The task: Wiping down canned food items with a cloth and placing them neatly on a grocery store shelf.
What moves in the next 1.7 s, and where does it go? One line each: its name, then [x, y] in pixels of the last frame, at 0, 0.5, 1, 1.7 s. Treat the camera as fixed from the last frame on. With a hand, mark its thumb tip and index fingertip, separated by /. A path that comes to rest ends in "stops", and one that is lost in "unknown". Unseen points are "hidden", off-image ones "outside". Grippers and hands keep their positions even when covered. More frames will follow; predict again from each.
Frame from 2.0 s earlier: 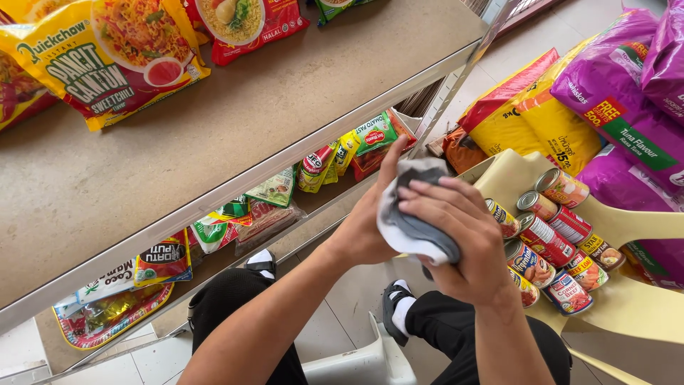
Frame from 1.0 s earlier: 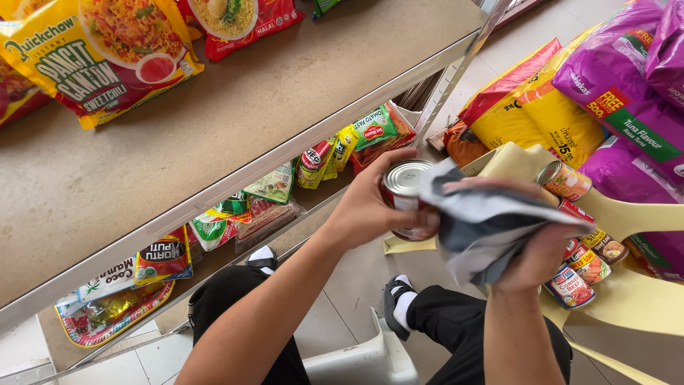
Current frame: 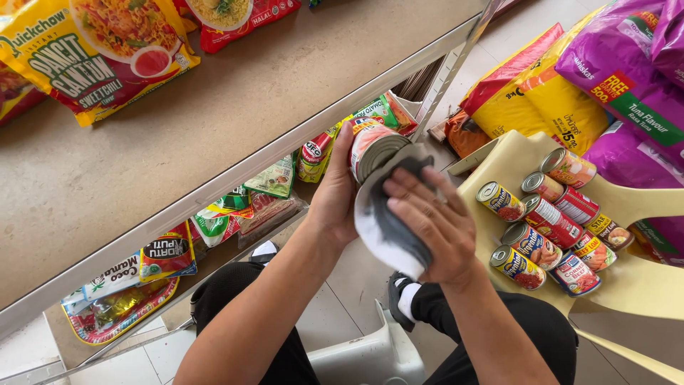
grey and white cloth: [391, 219] [399, 212] [398, 219] [422, 208]
red-labelled meat loaf can: [376, 150] [378, 151] [381, 152] [371, 166]
left hand: [341, 124]/[395, 140] [342, 122]/[393, 139] [349, 126]/[400, 143] [361, 147]/[386, 142]
right hand: [392, 235]/[394, 200] [407, 246]/[405, 191] [407, 244]/[404, 195] [418, 198]/[417, 180]

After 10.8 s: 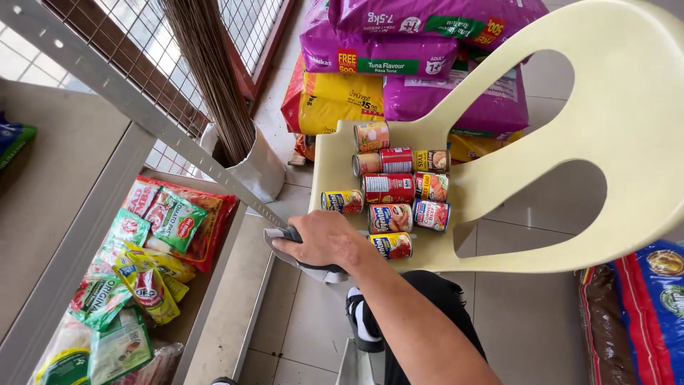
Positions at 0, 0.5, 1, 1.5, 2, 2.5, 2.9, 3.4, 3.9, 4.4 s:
grey and white cloth: [305, 255] [302, 254] [299, 258] [308, 251] [270, 265] [281, 234] [324, 205] [297, 212] [204, 294] [205, 297]
small tan and pink can: [367, 164] [367, 164] [367, 164] [367, 164] [367, 164] [364, 159] [335, 154] [93, 353] outside outside
right hand: [274, 246]/[297, 236] [275, 246]/[294, 236] [270, 248]/[289, 236] [280, 242]/[303, 238] [258, 275]/[271, 255] [273, 237]/[277, 220] [323, 187]/[320, 180] [332, 188]/[299, 174] [174, 304]/[184, 269] [192, 320]/[180, 266]

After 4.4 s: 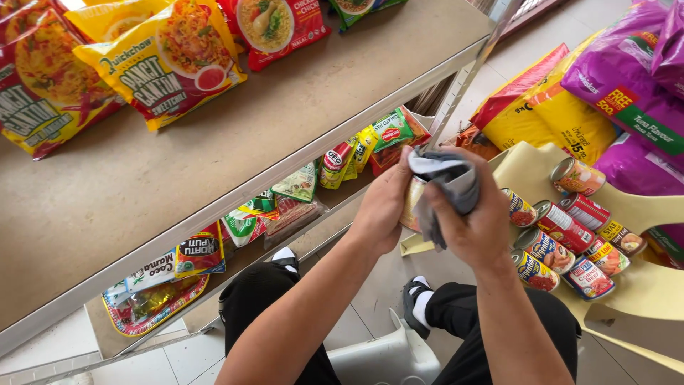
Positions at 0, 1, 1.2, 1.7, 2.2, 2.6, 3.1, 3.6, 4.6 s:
grey and white cloth: [446, 190] [483, 180] [456, 193] [466, 193] [467, 184] [458, 190] [475, 179] [467, 195] [447, 194]
small tan and pink can: [414, 205] [456, 202] [449, 185] [455, 198] [462, 183] [475, 187] [493, 193] [487, 191] hidden
left hand: [402, 150]/[433, 161] [437, 169]/[453, 185] [425, 165]/[434, 172] [434, 166]/[444, 176] [419, 155]/[445, 169] [415, 158]/[437, 170] [426, 167]/[447, 180] [432, 175]/[450, 189] [420, 166]/[443, 174]
right hand: [424, 197]/[446, 152] [460, 182]/[479, 162] [428, 207]/[462, 147] [442, 206]/[466, 152] [439, 196]/[467, 146] [435, 206]/[465, 151] [455, 188]/[478, 156] [449, 207]/[477, 152] [430, 229]/[457, 154]

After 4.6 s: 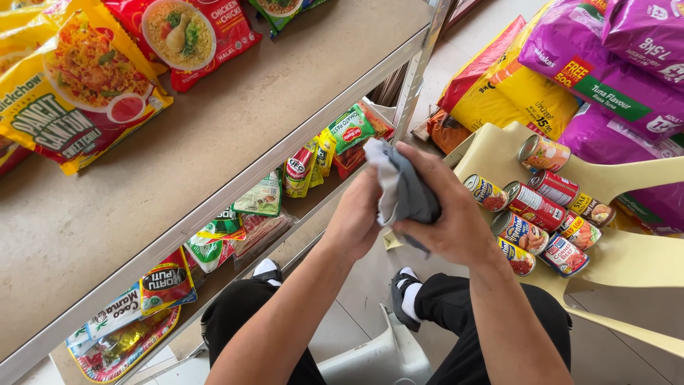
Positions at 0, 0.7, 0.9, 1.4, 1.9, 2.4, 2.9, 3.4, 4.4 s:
grey and white cloth: [402, 190] [413, 195] [448, 162] [438, 181] [426, 194] [419, 197] [411, 214] [456, 222] [408, 212]
small tan and pink can: hidden [392, 189] [406, 203] [395, 200] [404, 206] [395, 194] [395, 189] [395, 184] [372, 170]
left hand: [376, 163]/[402, 168] [376, 158]/[408, 170] [392, 170]/[412, 178] [377, 160]/[407, 172] [397, 178]/[413, 182] [378, 161]/[412, 175] [415, 219]/[404, 173] [412, 209]/[401, 159] [348, 150]/[381, 154]
right hand: [390, 229]/[405, 148] [402, 214]/[417, 144] [432, 179]/[443, 159] [416, 189]/[436, 149] [411, 209]/[426, 153] [403, 212]/[420, 151] [421, 228]/[413, 182] [466, 228]/[445, 194] [407, 237]/[413, 188]

